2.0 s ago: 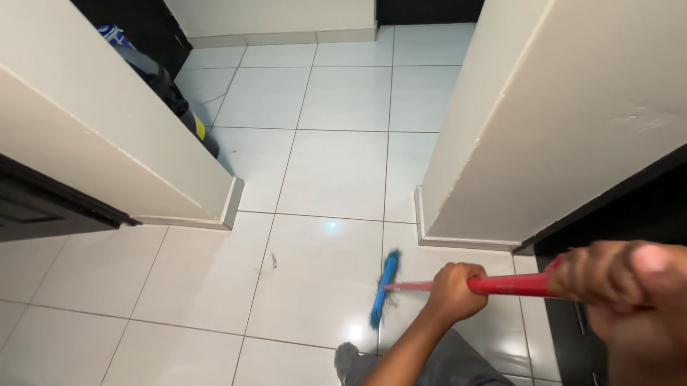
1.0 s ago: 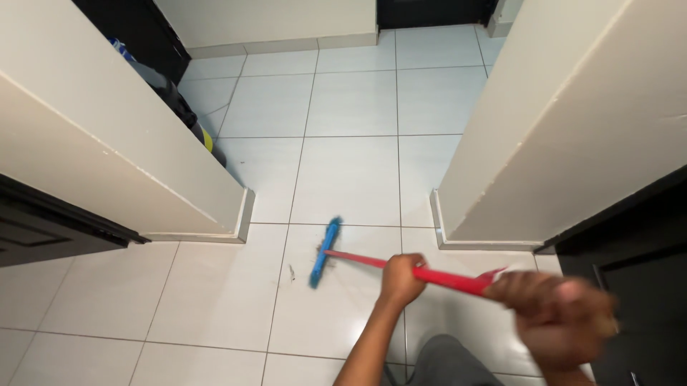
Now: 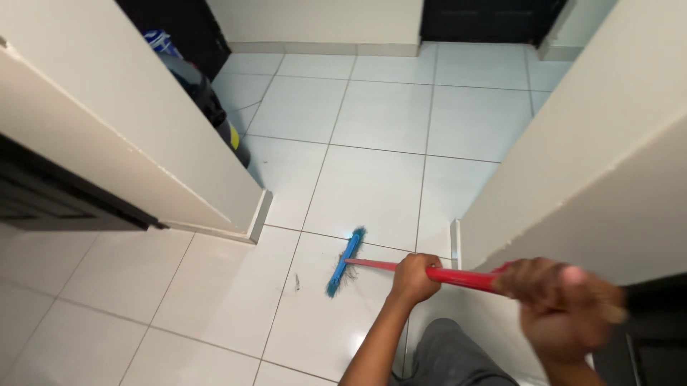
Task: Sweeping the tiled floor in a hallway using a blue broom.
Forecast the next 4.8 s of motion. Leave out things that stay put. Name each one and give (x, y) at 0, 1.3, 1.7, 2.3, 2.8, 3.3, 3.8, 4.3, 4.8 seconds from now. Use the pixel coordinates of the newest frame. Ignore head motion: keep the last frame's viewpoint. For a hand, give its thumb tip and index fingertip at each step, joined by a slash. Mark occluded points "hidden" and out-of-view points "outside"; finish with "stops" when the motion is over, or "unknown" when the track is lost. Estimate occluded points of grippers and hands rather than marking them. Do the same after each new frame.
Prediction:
blue broom with red handle: (442, 276) (273, 265) (306, 241) (286, 257) (297, 240) (281, 200) (287, 220) (314, 161) (326, 124)
left hand: (433, 272)/(439, 273) (281, 273)/(282, 270) (315, 251)/(318, 249) (295, 267)/(298, 266) (311, 258)/(318, 256) (301, 217)/(304, 217) (302, 242)/(303, 240) (327, 185)/(328, 186) (333, 157)/(334, 158)
right hand: (577, 268)/(556, 308) (291, 257)/(299, 266) (342, 204)/(339, 215) (317, 200)/(333, 227) (312, 177)/(334, 199) (312, 107)/(325, 147) (293, 152)/(317, 175) (314, 87)/(340, 102) (350, 17)/(368, 52)

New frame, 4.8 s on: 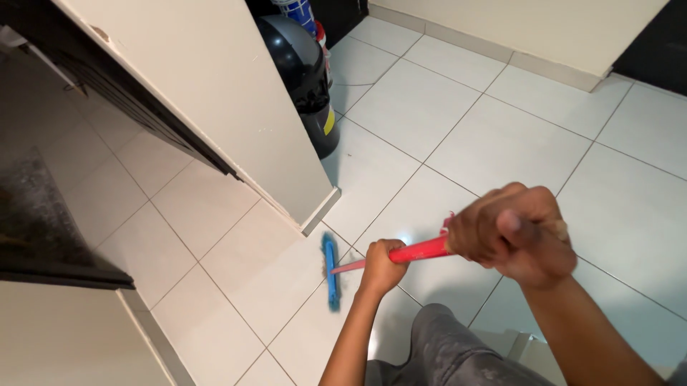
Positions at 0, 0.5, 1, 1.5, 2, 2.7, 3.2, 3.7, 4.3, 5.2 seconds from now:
blue broom with red handle: (406, 254) (414, 275) (427, 254) (402, 260) (395, 220) (393, 191) (387, 207) (429, 172) (447, 129) (463, 120)
left hand: (404, 255)/(406, 257) (414, 275)/(413, 275) (420, 253)/(419, 254) (397, 261)/(399, 260) (394, 230)/(395, 232) (397, 210)/(394, 212) (386, 225)/(386, 227) (422, 191)/(421, 193) (430, 155)/(428, 158) (444, 149)/(445, 150)
right hand: (506, 221)/(511, 258) (481, 236)/(502, 265) (537, 221)/(541, 252) (461, 225)/(477, 257) (480, 170)/(481, 210) (491, 112)/(496, 151) (431, 132)/(445, 156) (471, 89)/(495, 107) (532, 6)/(533, 50) (551, 14)/(551, 53)

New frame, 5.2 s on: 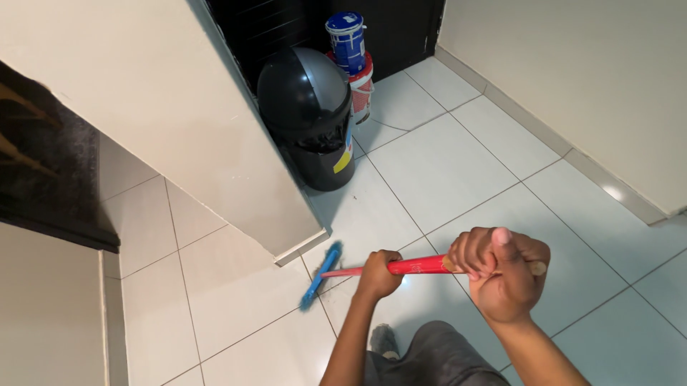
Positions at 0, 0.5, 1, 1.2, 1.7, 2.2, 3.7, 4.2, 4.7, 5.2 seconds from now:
blue broom with red handle: (404, 267) (377, 273) (395, 253) (361, 252) (373, 238) (413, 220) (388, 150) (359, 181) (390, 120) (395, 103)
left hand: (397, 269)/(399, 269) (374, 278)/(376, 276) (392, 256)/(396, 256) (361, 256)/(365, 256) (375, 249)/(376, 250) (404, 243)/(405, 242) (389, 181)/(389, 179) (365, 206)/(362, 205) (390, 148)/(387, 149) (387, 135)/(387, 134)
right hand: (501, 232)/(492, 272) (454, 242)/(448, 281) (515, 195)/(503, 247) (453, 186)/(450, 230) (428, 169)/(428, 211) (528, 127)/(530, 172) (430, 39)/(445, 74) (378, 97)/(399, 120) (396, 28)/(421, 43) (401, 19)/(423, 29)

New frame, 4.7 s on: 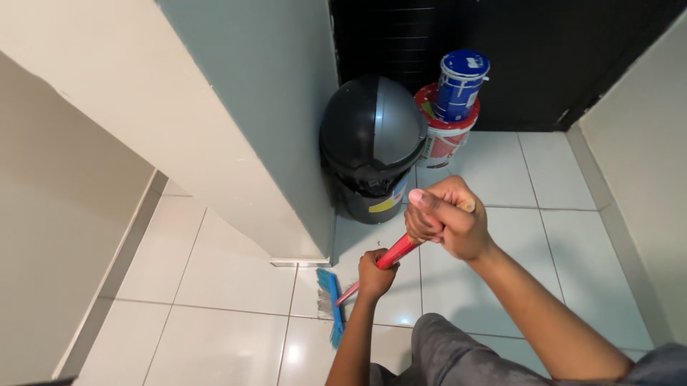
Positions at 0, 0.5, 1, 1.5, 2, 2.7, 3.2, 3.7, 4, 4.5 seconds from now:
blue broom with red handle: (390, 257) (410, 239) (411, 247) (431, 250) (442, 258) (445, 246) (490, 260) (481, 259) (494, 258) (513, 259)
left hand: (396, 263)/(394, 261) (405, 244)/(405, 242) (406, 242)/(404, 243) (422, 245)/(420, 239) (442, 261)/(445, 253) (444, 240)/(442, 239) (482, 262)/(488, 253) (473, 255)/(474, 249) (482, 256)/(482, 249) (495, 250)/(500, 245)
right hand: (419, 192)/(450, 226) (437, 181)/(469, 203) (436, 221)/(466, 227) (501, 220)/(519, 240) (486, 182)/(514, 229) (501, 224)/(526, 259) (604, 230)/(639, 250) (589, 276)/(613, 275) (653, 281)/(671, 279) outside

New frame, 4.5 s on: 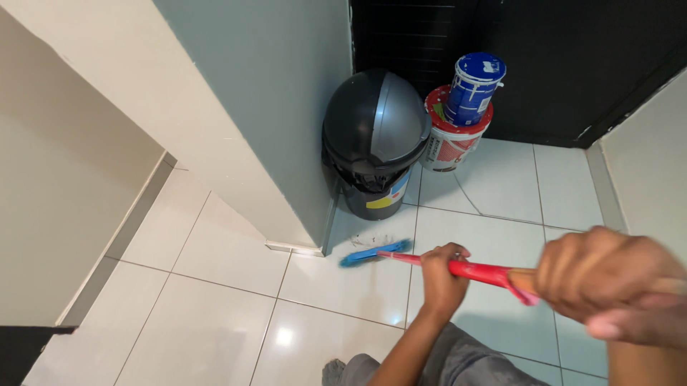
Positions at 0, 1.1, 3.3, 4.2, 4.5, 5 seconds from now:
blue broom with red handle: (464, 269) (494, 260) (526, 271) (469, 217) (475, 225) (526, 242)
left hand: (461, 259)/(466, 255) (488, 261)/(496, 255) (533, 285)/(534, 276) (464, 232)/(469, 225) (468, 232)/(477, 226) (519, 257)/(529, 252)
right hand: (601, 324)/(640, 301) (639, 302)/(686, 285) outside (580, 132)/(552, 181) (646, 151)/(603, 200) outside/(639, 203)

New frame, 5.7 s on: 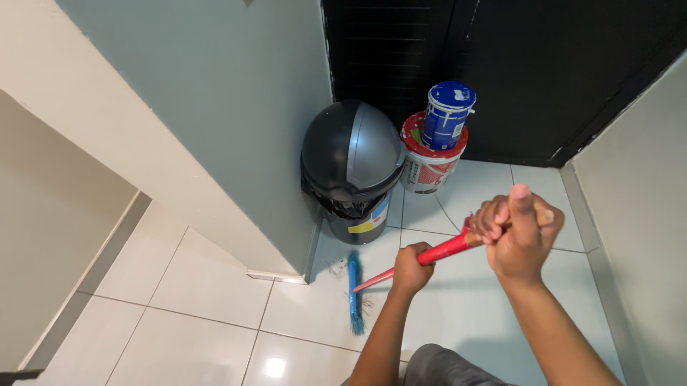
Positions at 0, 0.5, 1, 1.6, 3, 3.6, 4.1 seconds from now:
blue broom with red handle: (432, 255) (422, 253) (452, 247) (413, 244) (409, 239) (399, 232) (393, 230)
left hand: (432, 261)/(436, 255) (427, 257)/(429, 250) (455, 251)/(456, 241) (416, 250)/(418, 244) (417, 241)/(418, 233) (402, 234)/(403, 224) (396, 230)/(395, 219)
right hand: (528, 187)/(511, 225) (497, 181)/(483, 218) (583, 157)/(549, 211) (475, 160)/(468, 202) (440, 170)/(440, 207) (439, 167)/(440, 206) (422, 170)/(432, 207)

